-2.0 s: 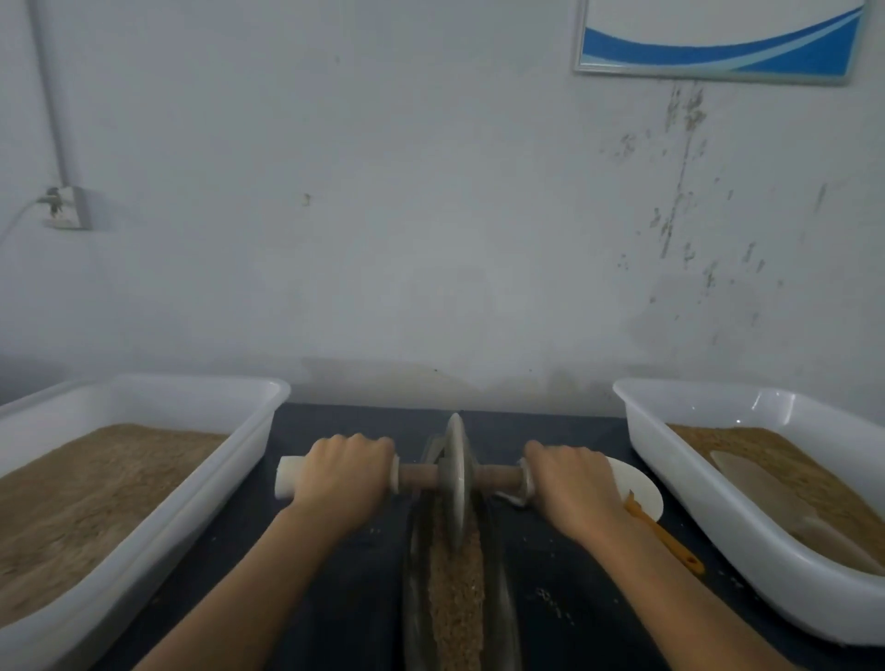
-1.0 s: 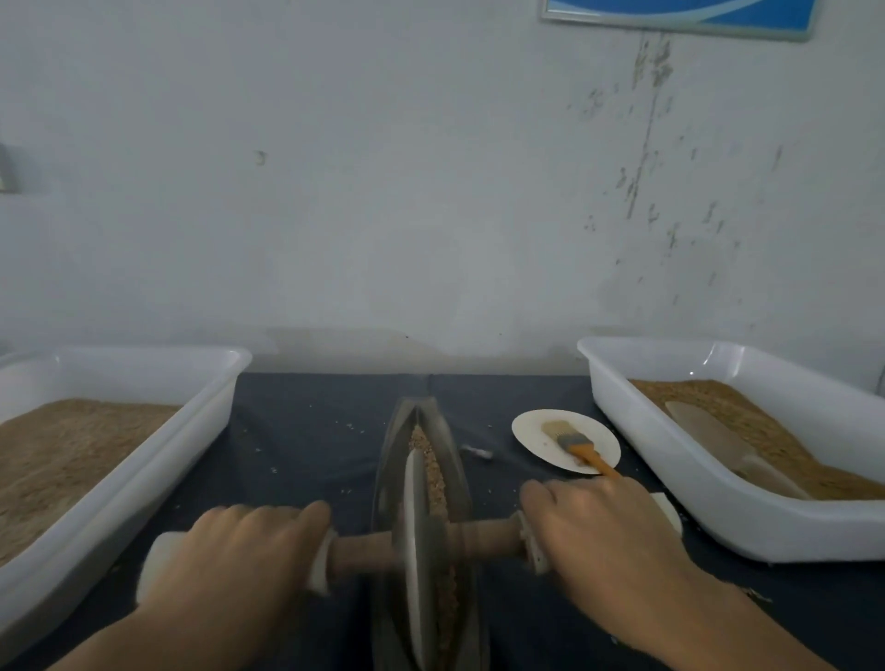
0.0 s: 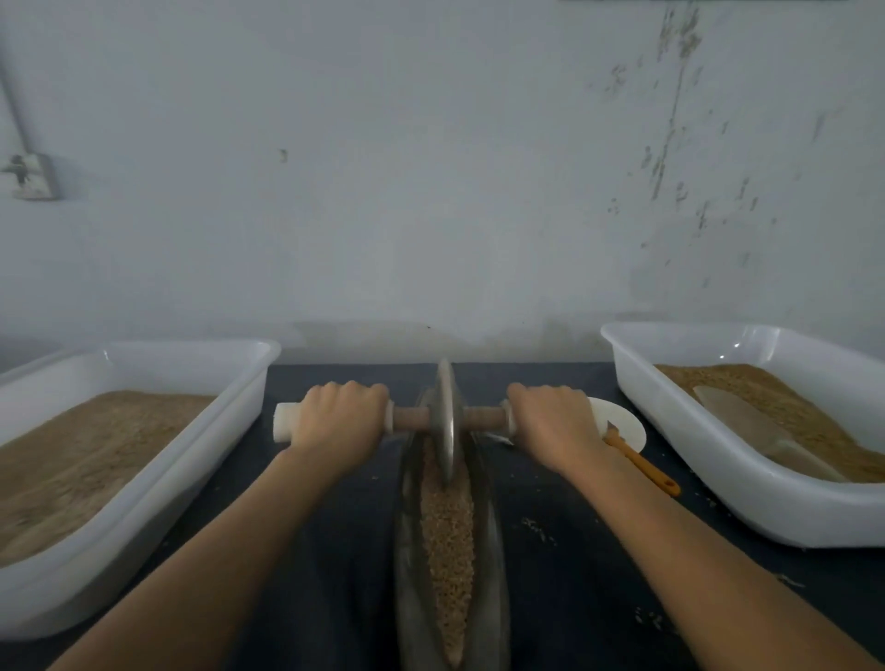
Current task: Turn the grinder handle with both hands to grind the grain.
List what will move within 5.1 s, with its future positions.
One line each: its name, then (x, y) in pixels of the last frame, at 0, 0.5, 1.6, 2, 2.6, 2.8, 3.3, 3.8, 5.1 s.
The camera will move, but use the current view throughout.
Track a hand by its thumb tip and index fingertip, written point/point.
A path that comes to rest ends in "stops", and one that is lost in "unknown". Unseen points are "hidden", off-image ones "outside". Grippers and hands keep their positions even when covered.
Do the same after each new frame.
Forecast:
metal grinding wheel with wooden handle: (445, 419) (450, 464) (445, 511) (454, 422) (449, 439) (453, 427) (445, 450) (465, 532) (469, 528)
left hand: (378, 416)/(374, 409) (369, 462)/(365, 451) (350, 534)/(347, 516) (381, 417)/(380, 407) (385, 444)/(383, 436) (389, 422)/(391, 412) (389, 449)/(380, 440) (345, 592)/(361, 517) (341, 567)/(359, 519)
right hand: (512, 424)/(515, 406) (526, 459)/(528, 446) (578, 549)/(550, 507) (508, 431)/(520, 419) (521, 445)/(526, 431) (513, 438)/(526, 429) (528, 440)/(530, 430) (568, 529)/(572, 517) (586, 565)/(583, 528)

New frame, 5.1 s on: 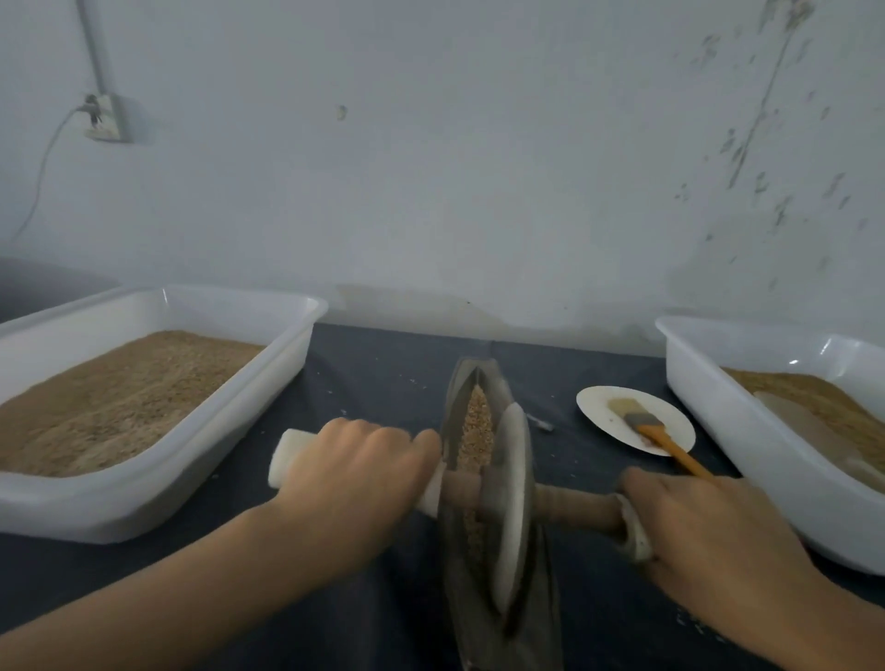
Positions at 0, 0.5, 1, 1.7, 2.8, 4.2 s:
metal grinding wheel with wooden handle: (510, 501) (479, 418) (474, 403) (477, 396) (506, 509) (495, 489)
left hand: (379, 520)/(403, 476) (415, 423)/(413, 405) (408, 405)/(403, 394) (407, 395)/(404, 383) (393, 488)/(393, 464) (391, 479)/(391, 461)
right hand: (628, 556)/(632, 518) (582, 442)/(580, 423) (559, 405)/(560, 388) (551, 398)/(549, 383) (592, 524)/(606, 502) (635, 523)/(622, 483)

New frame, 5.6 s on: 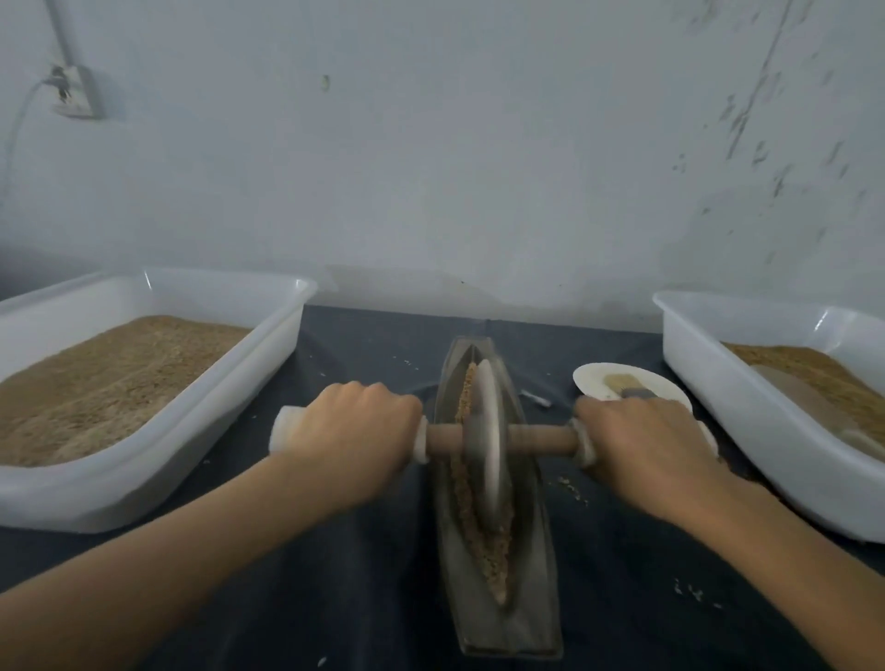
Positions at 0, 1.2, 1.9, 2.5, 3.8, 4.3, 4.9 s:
metal grinding wheel with wooden handle: (488, 440) (494, 480) (486, 488) (487, 459) (492, 432) (478, 382) (468, 381)
left hand: (393, 436)/(395, 419) (384, 508)/(396, 458) (372, 531)/(385, 474) (393, 478)/(397, 443) (414, 436)/(421, 413) (421, 377)/(420, 365) (413, 384)/(410, 375)
right hand: (586, 442)/(594, 424) (586, 489)/(600, 471) (639, 550)/(617, 486) (575, 482)/(578, 455) (560, 463)/(569, 450) (540, 387)/(542, 369) (543, 386)/(538, 369)

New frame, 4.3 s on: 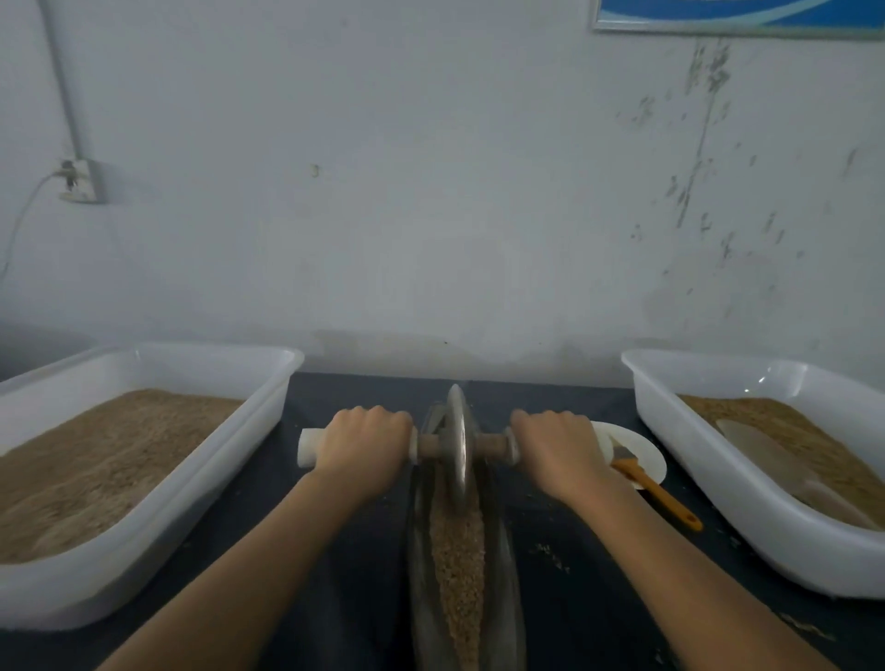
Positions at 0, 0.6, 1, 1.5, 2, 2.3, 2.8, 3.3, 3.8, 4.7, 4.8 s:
metal grinding wheel with wooden handle: (458, 447) (448, 446) (473, 551) (454, 435) (472, 541) (456, 431) (458, 529) (453, 462) (458, 450) (448, 435) (444, 438)
left hand: (403, 444)/(402, 432) (395, 451)/(392, 443) (329, 602)/(366, 551) (380, 445)/(373, 440) (340, 559)/(349, 525) (379, 431)/(377, 424) (354, 554)/(357, 524) (381, 481)/(380, 462) (391, 455)/(388, 446) (399, 446)/(393, 436) (400, 447)/(391, 437)
right hand: (518, 449)/(518, 431) (521, 448)/(515, 431) (585, 624)/(567, 564) (522, 450)/(530, 437) (557, 556)/(563, 538) (517, 446)/(523, 430) (575, 577)/(560, 527) (533, 484)/(530, 463) (517, 454)/(517, 438) (512, 438)/(510, 424) (512, 437)/(508, 426)

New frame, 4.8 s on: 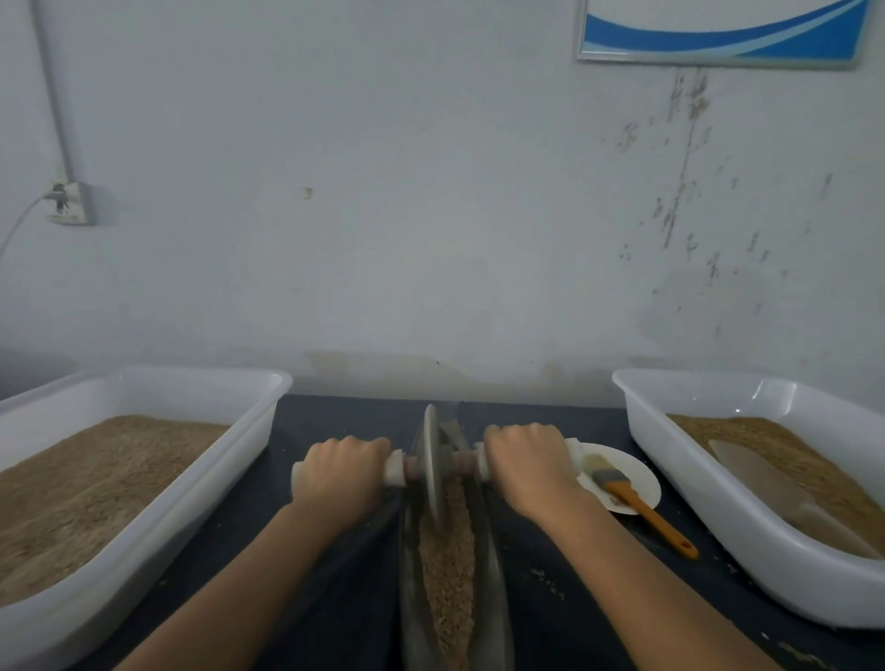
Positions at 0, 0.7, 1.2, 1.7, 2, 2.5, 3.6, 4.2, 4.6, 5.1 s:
metal grinding wheel with wooden handle: (433, 466) (437, 473) (448, 562) (444, 504) (451, 558) (449, 500) (459, 555) (450, 583) (447, 469) (467, 597)
left hand: (387, 476)/(378, 466) (381, 492)/(378, 477) (364, 570)/(360, 548) (372, 524)/(369, 508) (361, 559)/(357, 547) (374, 513)/(374, 500) (366, 564)/(365, 533) (360, 591)/(353, 566) (378, 470)/(377, 455) (363, 637)/(369, 579)
right hand: (502, 464)/(498, 452) (512, 472)/(505, 454) (547, 565)/(551, 545) (530, 519)/(528, 499) (542, 561)/(541, 535) (528, 523)/(531, 507) (537, 557)/(546, 544) (546, 585)/(533, 559) (510, 475)/(511, 461) (549, 577)/(543, 562)

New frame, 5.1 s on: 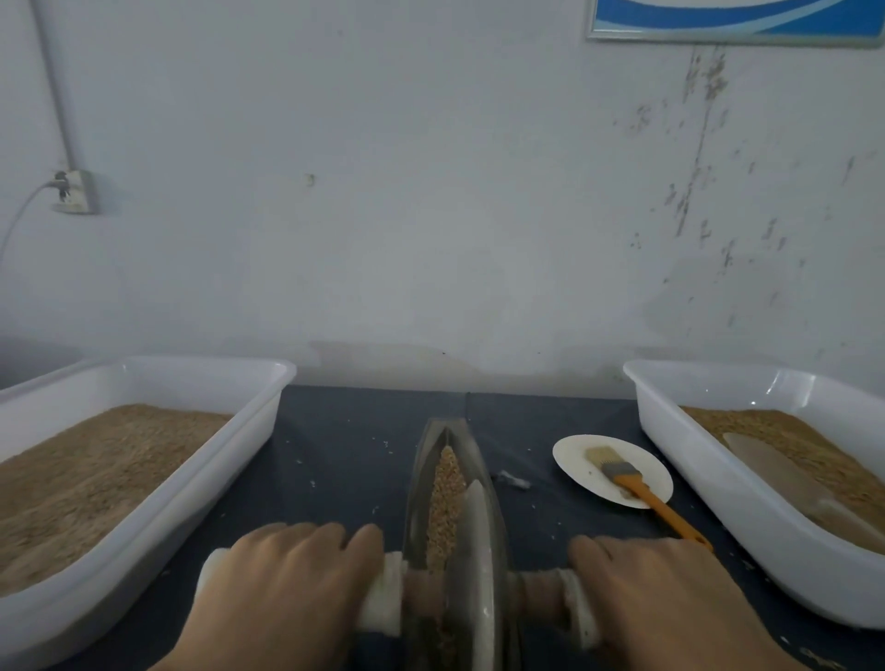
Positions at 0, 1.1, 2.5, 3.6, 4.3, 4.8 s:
metal grinding wheel with wooden handle: (476, 592) (449, 467) (457, 552) (443, 457) (459, 465) (460, 577)
left hand: (369, 632)/(374, 573) (380, 479)/(371, 467) (375, 561)/(363, 541) (388, 479)/(384, 468) (391, 464)/(391, 447) (384, 582)/(378, 547)
right hand: (560, 573)/(553, 558) (522, 472)/(520, 452) (546, 556)/(540, 526) (512, 466)/(511, 442) (512, 477)/(517, 459) (543, 561)/(533, 528)

